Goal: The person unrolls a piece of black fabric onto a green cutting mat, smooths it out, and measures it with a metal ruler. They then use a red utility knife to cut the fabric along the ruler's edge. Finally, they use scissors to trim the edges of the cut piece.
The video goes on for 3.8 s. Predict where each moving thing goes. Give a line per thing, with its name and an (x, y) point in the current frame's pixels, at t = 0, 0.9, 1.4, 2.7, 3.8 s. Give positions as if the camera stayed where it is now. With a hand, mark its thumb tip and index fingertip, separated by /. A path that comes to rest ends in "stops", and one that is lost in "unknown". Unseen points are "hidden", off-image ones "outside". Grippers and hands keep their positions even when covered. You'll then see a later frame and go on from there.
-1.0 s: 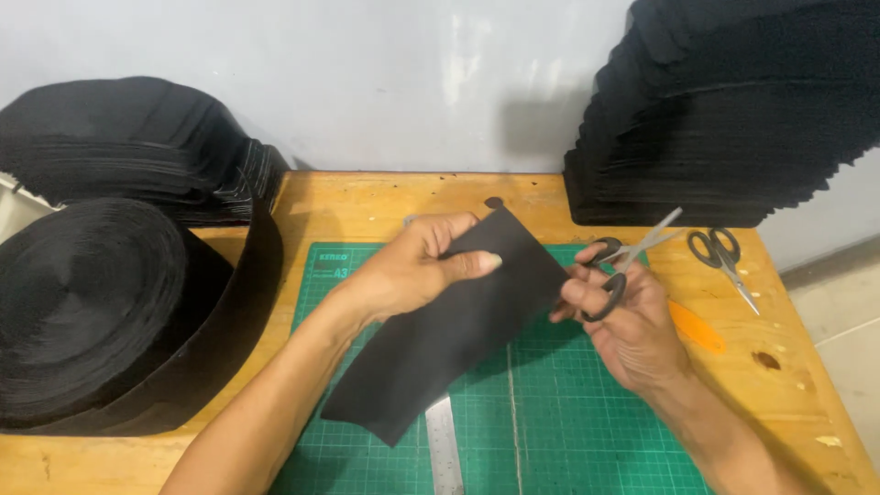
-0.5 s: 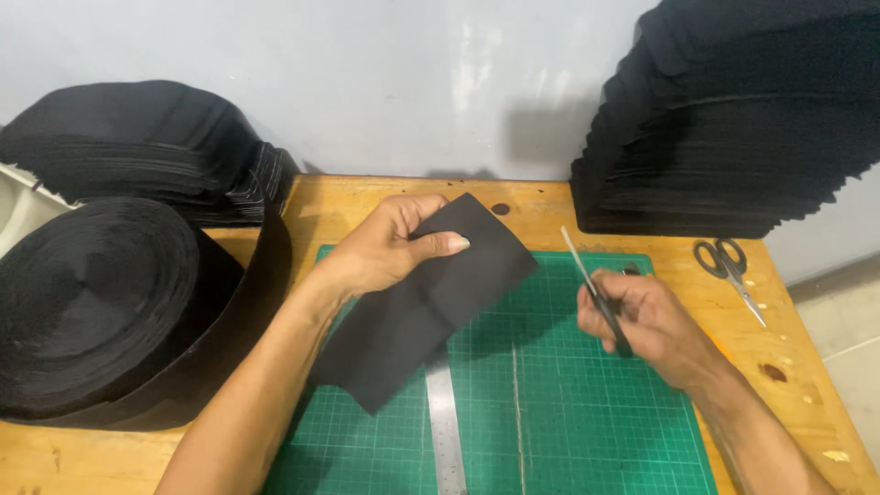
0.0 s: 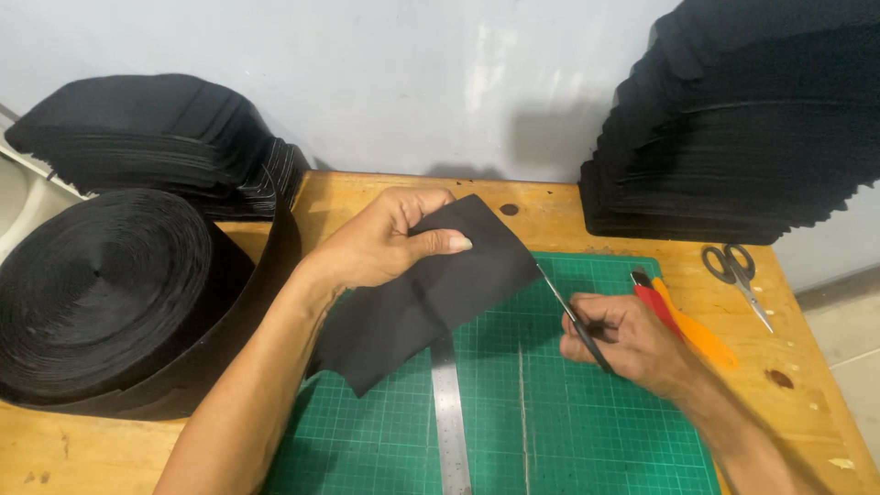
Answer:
black fabric piece: (426, 296) (435, 303) (442, 314) (457, 341) (485, 331)
black-handled scissors: (572, 316) (566, 319) (565, 319) (567, 313) (612, 287)
left hand: (461, 238)/(454, 239) (471, 252)/(466, 252) (475, 262)/(472, 260) (514, 290)/(503, 300) (510, 256)/(523, 256)
right hand: (550, 351)/(578, 354) (541, 347)/(574, 359) (544, 349)/(571, 356) (547, 340)/(574, 353) (564, 314)/(576, 291)

